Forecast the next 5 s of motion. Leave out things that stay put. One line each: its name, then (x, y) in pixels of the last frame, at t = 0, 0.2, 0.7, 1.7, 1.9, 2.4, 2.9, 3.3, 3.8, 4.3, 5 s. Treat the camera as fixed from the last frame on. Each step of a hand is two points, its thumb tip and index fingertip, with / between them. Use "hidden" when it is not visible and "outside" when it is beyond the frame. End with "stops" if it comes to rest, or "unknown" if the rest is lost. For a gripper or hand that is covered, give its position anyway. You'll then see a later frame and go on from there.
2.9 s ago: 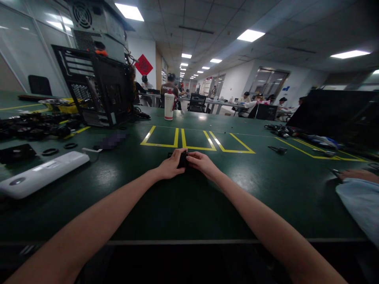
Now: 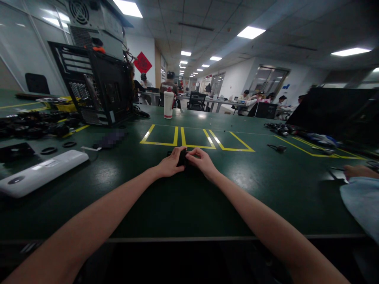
left hand: (184, 167)/(187, 149) (184, 167)/(187, 148) (184, 167)/(187, 149) (184, 167)/(187, 148) (184, 167)/(187, 148) (184, 167)/(187, 148) (184, 167)/(187, 148) (184, 167)/(187, 148) (184, 167)/(187, 148) (184, 164)/(184, 147) (193, 162)/(189, 147)
right hand: (187, 157)/(189, 156) (187, 156)/(188, 151) (188, 157)/(188, 152) (186, 161)/(189, 154) (187, 156)/(188, 153) (187, 158)/(189, 154) (186, 162)/(189, 154) (187, 160)/(188, 154) (186, 159)/(187, 153) (187, 163)/(190, 154) (201, 161)/(201, 156)

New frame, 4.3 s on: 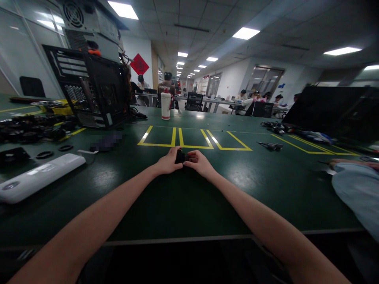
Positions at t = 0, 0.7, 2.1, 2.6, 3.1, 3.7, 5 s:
small black device: (179, 157) (186, 156) hidden hidden hidden (173, 163) (178, 161)
left hand: (182, 165)/(182, 148) (191, 162)/(186, 148) unknown
right hand: (185, 164)/(188, 155) (199, 161)/(199, 156) unknown

